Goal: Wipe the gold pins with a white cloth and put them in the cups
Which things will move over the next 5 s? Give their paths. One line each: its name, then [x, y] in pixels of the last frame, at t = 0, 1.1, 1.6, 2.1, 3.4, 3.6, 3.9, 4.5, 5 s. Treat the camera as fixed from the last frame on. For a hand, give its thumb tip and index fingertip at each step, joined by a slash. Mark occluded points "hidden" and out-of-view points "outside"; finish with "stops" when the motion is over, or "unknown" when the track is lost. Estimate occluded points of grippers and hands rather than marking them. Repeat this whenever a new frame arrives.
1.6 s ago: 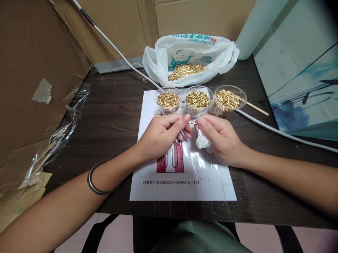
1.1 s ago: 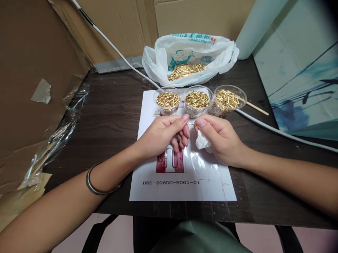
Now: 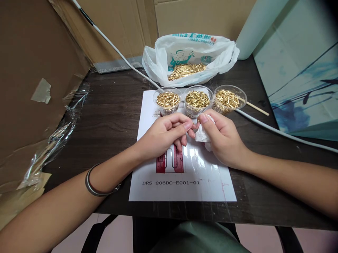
gold pin: [194, 125] [188, 125] [187, 123] [184, 119] [187, 122] [188, 123] [188, 123] [189, 123] [194, 122]
left hand: [195, 124]/[196, 129] [191, 128]/[191, 127] [189, 127]/[191, 124] [190, 123]/[190, 121] [191, 126]/[193, 125] [191, 128]/[190, 124] [190, 128]/[190, 124] [192, 128]/[190, 124] [192, 127]/[194, 126]
right hand: [202, 118]/[200, 132] [196, 122]/[197, 134] [198, 121]/[197, 137] [193, 132]/[191, 134] [195, 135]/[194, 143] [195, 136]/[194, 132] [192, 133]/[196, 140] [199, 124]/[200, 139] [201, 120]/[203, 135]

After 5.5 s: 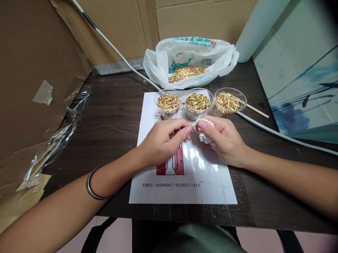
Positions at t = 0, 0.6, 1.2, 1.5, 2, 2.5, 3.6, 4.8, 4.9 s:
crumpled white cloth: [205, 136] [211, 139] [213, 139] [213, 139] [212, 139] [207, 133] [206, 132] [204, 134] [205, 134]
left hand: [192, 130]/[193, 137] [193, 127]/[189, 142] [196, 134]/[190, 144] [196, 135]/[192, 144] [195, 134]/[194, 142] [195, 137]/[195, 139] [192, 135]/[193, 136] [192, 141]/[193, 142] [191, 141]/[194, 142]
right hand: [200, 123]/[199, 138] [200, 123]/[209, 139] [203, 123]/[213, 138] [202, 123]/[212, 138] [200, 126]/[206, 142] [194, 129]/[202, 145] [196, 132]/[209, 140] [193, 136]/[206, 143] [193, 136]/[206, 144]

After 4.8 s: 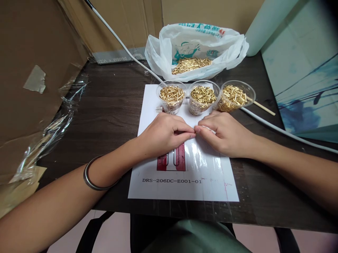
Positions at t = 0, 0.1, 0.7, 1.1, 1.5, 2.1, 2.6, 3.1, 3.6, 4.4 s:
crumpled white cloth: [209, 129] [209, 130] hidden hidden hidden [209, 135] [217, 129] [226, 126] stops
gold pin: hidden hidden hidden hidden hidden [196, 125] [198, 118] [196, 117] [198, 121] [194, 120]
left hand: [195, 136]/[197, 138] [195, 137]/[197, 137] [194, 136]/[196, 137] [194, 136]/[196, 137] [193, 135]/[194, 138] [196, 131]/[196, 130] [192, 123]/[193, 125] [191, 121]/[194, 123] [194, 124]/[198, 127] [198, 129]/[195, 123]
right hand: [197, 131]/[210, 139] [197, 132]/[210, 140] [196, 133]/[211, 140] [196, 133]/[208, 140] [195, 132]/[207, 140] [204, 119]/[211, 135] [216, 115]/[203, 117] [205, 124]/[201, 118] [206, 127]/[205, 124] [206, 125]/[200, 122]

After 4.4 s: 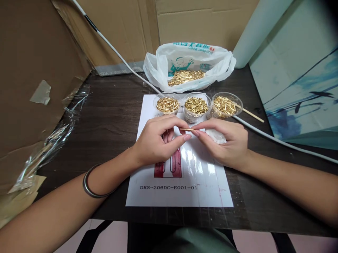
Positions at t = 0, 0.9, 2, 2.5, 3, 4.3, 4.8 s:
crumpled white cloth: [215, 136] hidden [228, 90] [239, 85] [209, 126] hidden hidden
left hand: [191, 139]/[188, 133] [191, 141]/[191, 143] [190, 144]/[189, 145] [190, 143]/[189, 144] [190, 140]/[193, 137] [186, 131]/[186, 129] [188, 132]/[187, 126]
right hand: [198, 135]/[192, 131] [181, 76]/[183, 75] [219, 107]/[224, 105] [224, 102]/[227, 101] [213, 129]/[222, 133] unknown

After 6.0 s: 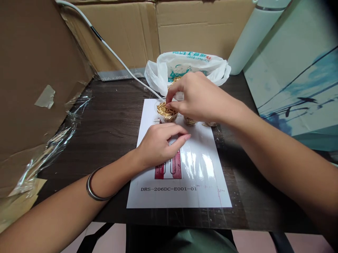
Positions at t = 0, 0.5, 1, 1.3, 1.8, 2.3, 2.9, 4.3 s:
crumpled white cloth: [178, 97] [197, 105] [211, 111] hidden hidden hidden [206, 128] [212, 131]
left hand: [188, 137]/[187, 137] [188, 133]/[188, 127] [186, 130]/[187, 128] [189, 133]/[188, 128] [187, 134]/[187, 133] [186, 134]/[187, 134] [183, 131]/[186, 130] [189, 135]/[192, 133]
right hand: [175, 103]/[170, 107] [191, 116]/[186, 118] [203, 118]/[207, 121] [218, 134]/[218, 139] [211, 132]/[211, 139] [217, 130]/[215, 134] [192, 131]/[189, 130] [198, 127]/[197, 127]

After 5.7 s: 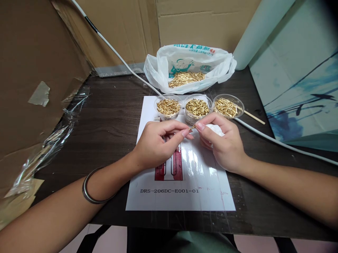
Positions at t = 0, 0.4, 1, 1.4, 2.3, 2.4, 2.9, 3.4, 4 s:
crumpled white cloth: [214, 130] [212, 131] [212, 131] [213, 131] [211, 132] [211, 131] [213, 132] [214, 131] [209, 135]
left hand: [189, 134]/[192, 135] [186, 134]/[190, 133] [187, 129]/[186, 125] [185, 129]/[187, 126] [187, 133]/[189, 130] [187, 134]/[189, 130] [188, 133]/[190, 126] [186, 131]/[187, 125] [188, 135]/[194, 118]
right hand: [200, 126]/[199, 130] [196, 129]/[194, 130] [197, 128]/[193, 129] [197, 127]/[192, 130] [196, 128]/[193, 133] [197, 127]/[194, 131] [198, 127]/[197, 131] [199, 125]/[198, 129] [193, 134]/[188, 134]

